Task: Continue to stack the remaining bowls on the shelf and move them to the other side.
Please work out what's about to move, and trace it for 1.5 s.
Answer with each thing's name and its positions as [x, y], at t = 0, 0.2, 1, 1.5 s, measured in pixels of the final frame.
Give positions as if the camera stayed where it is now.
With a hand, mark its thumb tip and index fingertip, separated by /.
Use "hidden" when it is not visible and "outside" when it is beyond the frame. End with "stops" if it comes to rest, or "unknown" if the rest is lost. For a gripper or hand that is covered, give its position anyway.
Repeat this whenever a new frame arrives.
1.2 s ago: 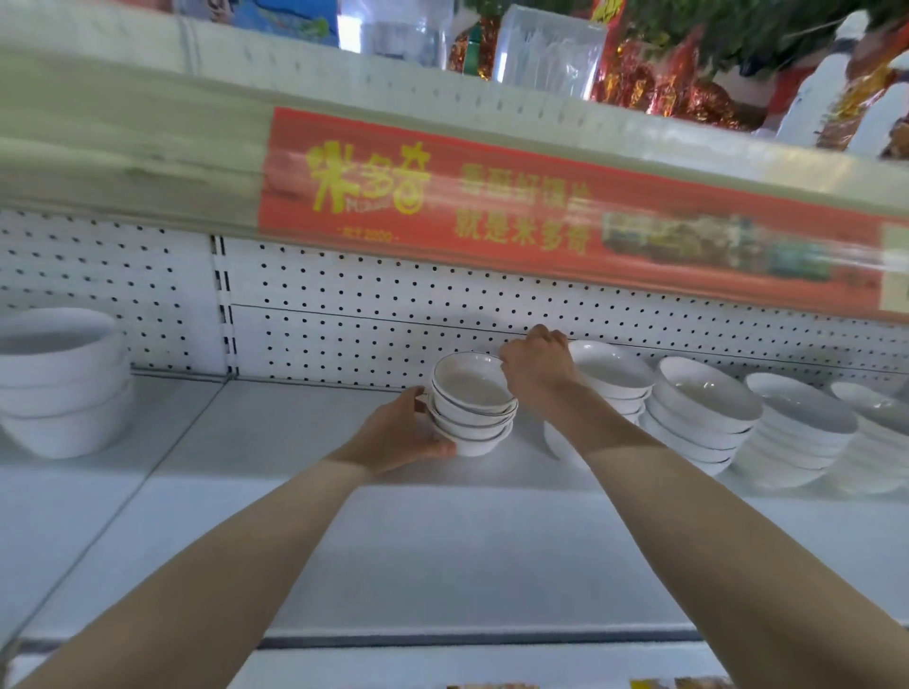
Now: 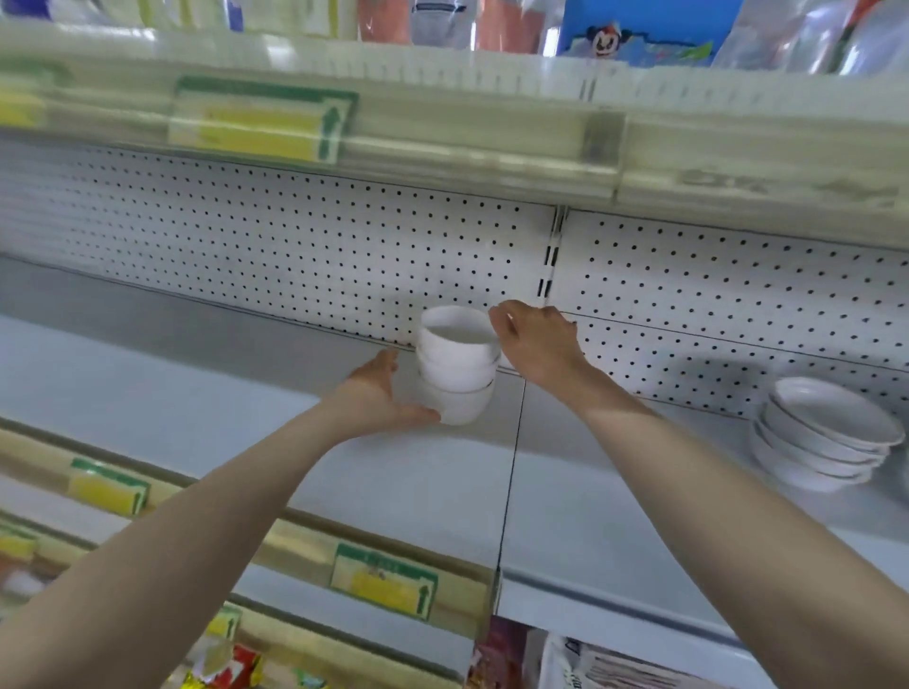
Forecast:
stack of three deep white bowls: [457, 365] [456, 365] [502, 366] [658, 387]
left hand: [440, 415]/[399, 355] [451, 416]/[423, 368] [500, 418]/[495, 373] [662, 442]/[637, 390]
right hand: [502, 312]/[497, 323] [499, 317]/[500, 349] [564, 329]/[559, 353] [725, 351]/[733, 371]

